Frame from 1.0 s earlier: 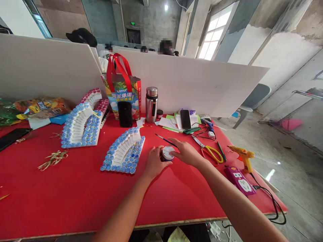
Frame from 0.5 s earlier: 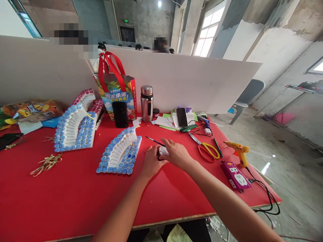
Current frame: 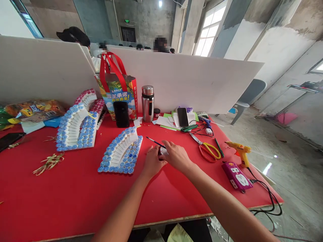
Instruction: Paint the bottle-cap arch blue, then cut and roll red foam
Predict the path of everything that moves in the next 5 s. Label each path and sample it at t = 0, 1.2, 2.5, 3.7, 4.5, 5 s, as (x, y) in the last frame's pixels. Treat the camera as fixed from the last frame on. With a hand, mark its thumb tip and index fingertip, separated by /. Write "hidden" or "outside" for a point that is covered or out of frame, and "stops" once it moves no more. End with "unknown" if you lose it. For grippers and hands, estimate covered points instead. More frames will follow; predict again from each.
small paint jar with white lid: (163, 153) (164, 154) (163, 151) (162, 151) (158, 148) (157, 149)
thin black paintbrush: (158, 143) (176, 141) hidden hidden hidden hidden
right hand: (161, 156)/(162, 143) (164, 160)/(161, 146) (168, 155)/(159, 146) (163, 155)/(160, 147) (156, 151)/(162, 147) (154, 156)/(156, 145)

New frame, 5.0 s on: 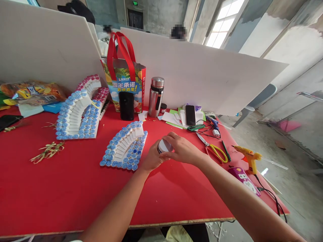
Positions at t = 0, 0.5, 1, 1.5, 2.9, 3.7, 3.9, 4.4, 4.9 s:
small paint jar with white lid: (164, 147) (164, 148) (165, 147) (163, 146) (172, 104) (164, 104) stops
thin black paintbrush: hidden hidden hidden hidden (189, 147) (189, 147) (189, 147) (197, 140) (166, 97)
left hand: (171, 156)/(168, 145) (172, 156)/(167, 147) (172, 156)/(169, 147) (169, 157)/(167, 148) (172, 149)/(167, 139) (170, 148)/(168, 142) (170, 149)/(170, 149) stops
right hand: (162, 154)/(163, 142) (163, 154)/(165, 142) (162, 153)/(163, 140) (158, 151)/(164, 143) (171, 104)/(174, 103) (168, 105)/(170, 101) (180, 127)/(184, 128) (191, 131)/(191, 133) (171, 99)/(169, 99)

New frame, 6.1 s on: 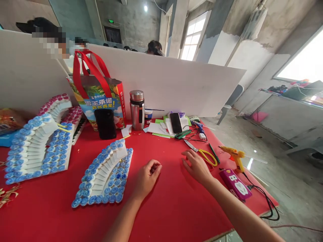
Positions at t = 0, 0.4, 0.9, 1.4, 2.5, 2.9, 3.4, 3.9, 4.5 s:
black smartphone with light edge: (176, 122) (175, 120) (173, 118) (153, 127) (153, 131) (153, 131) (151, 129) (148, 133) (145, 139)
stack of white tissues: (184, 124) (184, 124) (184, 124) (184, 124) (195, 114) (172, 125) (175, 125) stops
white rectangular card: (157, 128) (157, 128) (157, 128) (157, 128) (157, 128) (157, 128) hidden hidden (150, 128)
right hand: (183, 157)/(180, 153) (172, 128)/(180, 123) (171, 125)/(179, 118) (148, 134)/(157, 126) (195, 109)/(193, 105) (174, 124)/(170, 120) (147, 135)/(156, 124) (147, 141)/(154, 126) (152, 136)/(152, 124)

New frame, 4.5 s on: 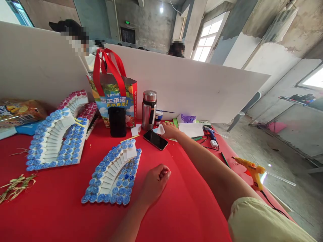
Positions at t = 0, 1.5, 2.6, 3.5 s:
white rectangular card: (160, 130) (187, 155) stops
red and green foam sheets: hidden hidden (175, 123) (186, 121)
right hand: (162, 138)/(162, 125) (176, 132)/(175, 127) (174, 126)/(176, 123) (188, 115)/(188, 112)

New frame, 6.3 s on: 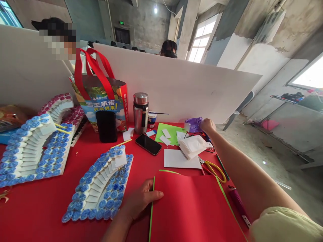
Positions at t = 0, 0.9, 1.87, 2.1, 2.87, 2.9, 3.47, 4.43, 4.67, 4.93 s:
stack of white tissues: (193, 146) (190, 151) (180, 130) (179, 126) (182, 122) (182, 122) (182, 122) (180, 119) (179, 121) (187, 116)
red and green foam sheets: (194, 208) (196, 215) (194, 210) (194, 210) (191, 211) (191, 211) (191, 210) (190, 206) stops
purple tissue pack: (194, 124) (176, 126) stops
left hand: (163, 193)/(164, 186) (163, 193)/(165, 183) (163, 194)/(165, 186) (163, 194)/(164, 186) (164, 193)/(166, 186) (164, 193)/(166, 186) (164, 194)/(165, 187) (162, 179)/(158, 171) (161, 172)/(157, 162) (169, 135)/(171, 126)
right hand: (199, 121)/(198, 122) (201, 152)/(186, 138) (178, 138)/(174, 128) (177, 128)/(175, 123) unknown

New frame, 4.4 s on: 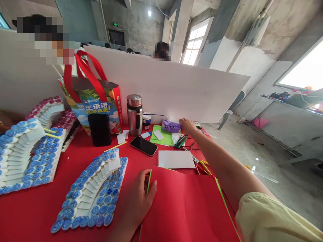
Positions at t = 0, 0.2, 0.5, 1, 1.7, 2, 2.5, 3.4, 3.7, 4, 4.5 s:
stack of white tissues: (175, 120) (175, 122) (182, 117) (223, 122) (218, 124) (190, 109) (172, 127) stops
purple tissue pack: (171, 126) (171, 126) (171, 126) (176, 125) (179, 129) (174, 128) hidden hidden hidden hidden hidden
left hand: (157, 181)/(154, 173) (155, 174)/(152, 164) (164, 137)/(166, 128) (170, 123)/(171, 122) (178, 136)/(179, 128) (175, 137)/(178, 132) (174, 137)/(177, 132) (171, 133)/(174, 124) (170, 134)/(173, 126) (170, 133)/(172, 125) (173, 166)/(174, 151)
right hand: (183, 126)/(180, 123) (183, 128)/(179, 123) (192, 123)/(189, 118) (222, 130)/(220, 127) (217, 131)/(217, 129) (200, 120)/(199, 110) (177, 134)/(172, 127) (190, 140)/(182, 136) (186, 142)/(182, 141) (186, 141)/(182, 141) (187, 140)/(181, 136)

